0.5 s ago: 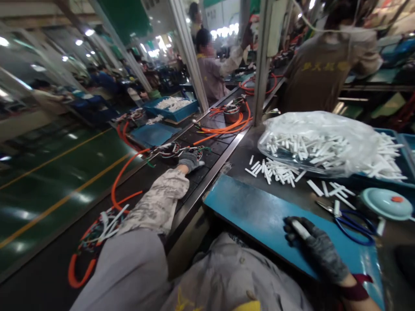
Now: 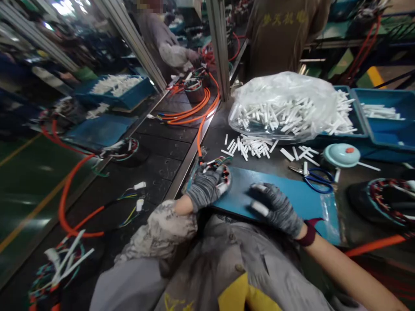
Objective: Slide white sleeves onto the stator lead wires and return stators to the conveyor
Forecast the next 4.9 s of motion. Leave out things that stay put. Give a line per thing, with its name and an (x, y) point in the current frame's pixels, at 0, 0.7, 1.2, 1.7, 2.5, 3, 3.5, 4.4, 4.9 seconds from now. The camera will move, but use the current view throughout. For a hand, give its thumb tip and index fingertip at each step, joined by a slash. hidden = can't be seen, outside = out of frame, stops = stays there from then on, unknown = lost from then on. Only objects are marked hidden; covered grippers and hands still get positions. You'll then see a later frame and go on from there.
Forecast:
wound stator with orange cable: hidden (242, 190) (244, 192) (242, 193) (235, 185) (231, 178) stops
white sleeve: hidden hidden hidden hidden hidden (274, 164) (256, 178) (251, 172) (250, 173)
right hand: (252, 201)/(249, 190) (263, 196)/(255, 187) (245, 195)/(245, 191) (243, 191)/(244, 188) (256, 180)/(258, 178) (273, 168)/(276, 164) (259, 181)/(252, 175) (268, 152)/(269, 147) (266, 190)/(261, 183)

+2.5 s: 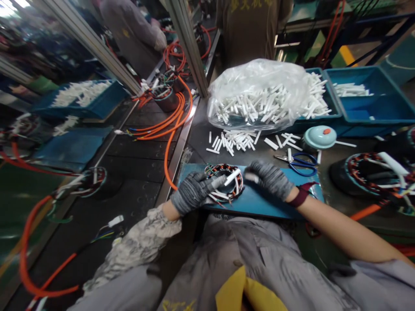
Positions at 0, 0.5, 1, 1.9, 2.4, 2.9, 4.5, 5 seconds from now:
wound stator with orange cable: (224, 183) (218, 177) (218, 177) (216, 178) (216, 177) (217, 179) (104, 204) (104, 204)
wound stator with orange cable: (94, 181) (94, 181) (94, 181) (94, 181) (94, 181) (94, 181) hidden (162, 200)
white sleeve: hidden (259, 156) (242, 173) (238, 168) (237, 169) (238, 168) hidden hidden
white sleeve: hidden hidden hidden hidden (255, 179) (229, 189) hidden hidden
right hand: (244, 174)/(246, 171) (259, 160)/(262, 155) (244, 176)/(239, 170) (253, 144)/(254, 139) (253, 183)/(249, 177) (232, 181)/(238, 203) (251, 183)/(249, 182) (250, 183)/(247, 184)

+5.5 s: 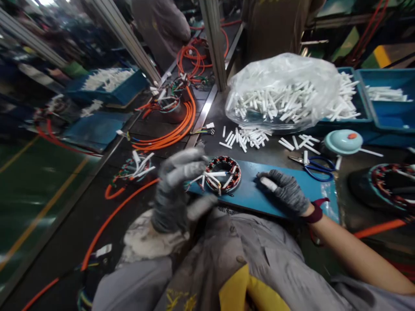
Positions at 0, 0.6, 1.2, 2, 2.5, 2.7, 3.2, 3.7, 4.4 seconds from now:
wound stator with orange cable: (222, 175) (223, 180) (225, 182) (243, 180) (244, 180) (245, 181) (245, 180) (244, 180) (248, 180)
right hand: (260, 180)/(256, 178) (232, 169)/(225, 166) (229, 176)/(222, 171) (249, 178)/(243, 176) (249, 176)/(247, 179) (247, 174)/(251, 180) (252, 178)/(242, 179) (246, 174)/(243, 177) (252, 170)/(247, 166)

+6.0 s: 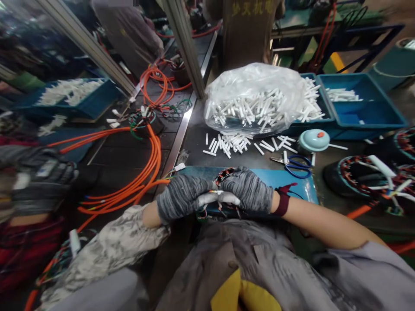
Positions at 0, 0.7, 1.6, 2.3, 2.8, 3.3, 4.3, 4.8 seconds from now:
wound stator with orange cable: (224, 188) (229, 184) (211, 181) stops
left hand: (217, 193)/(216, 186) (220, 197)/(218, 180) (208, 203)/(215, 186) (209, 196)/(219, 184) (210, 197)/(219, 181) (219, 203)/(222, 192) (218, 201)/(222, 195) (220, 200)/(222, 192)
right hand: (217, 192)/(221, 190) (257, 156)/(257, 152) (235, 179)/(230, 172) (234, 182)/(232, 174) unknown

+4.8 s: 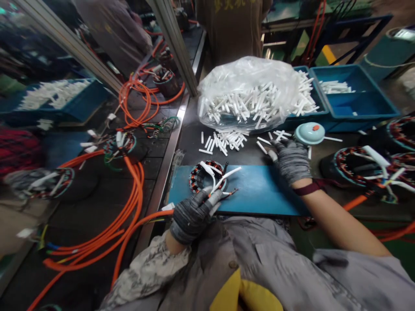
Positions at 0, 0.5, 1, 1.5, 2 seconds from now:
white sleeve: hidden (253, 182) (231, 193) hidden hidden
right hand: (264, 150)/(269, 144) (251, 185)/(248, 176) (236, 192)/(229, 188) (253, 169)/(250, 170) (237, 198)/(232, 194)

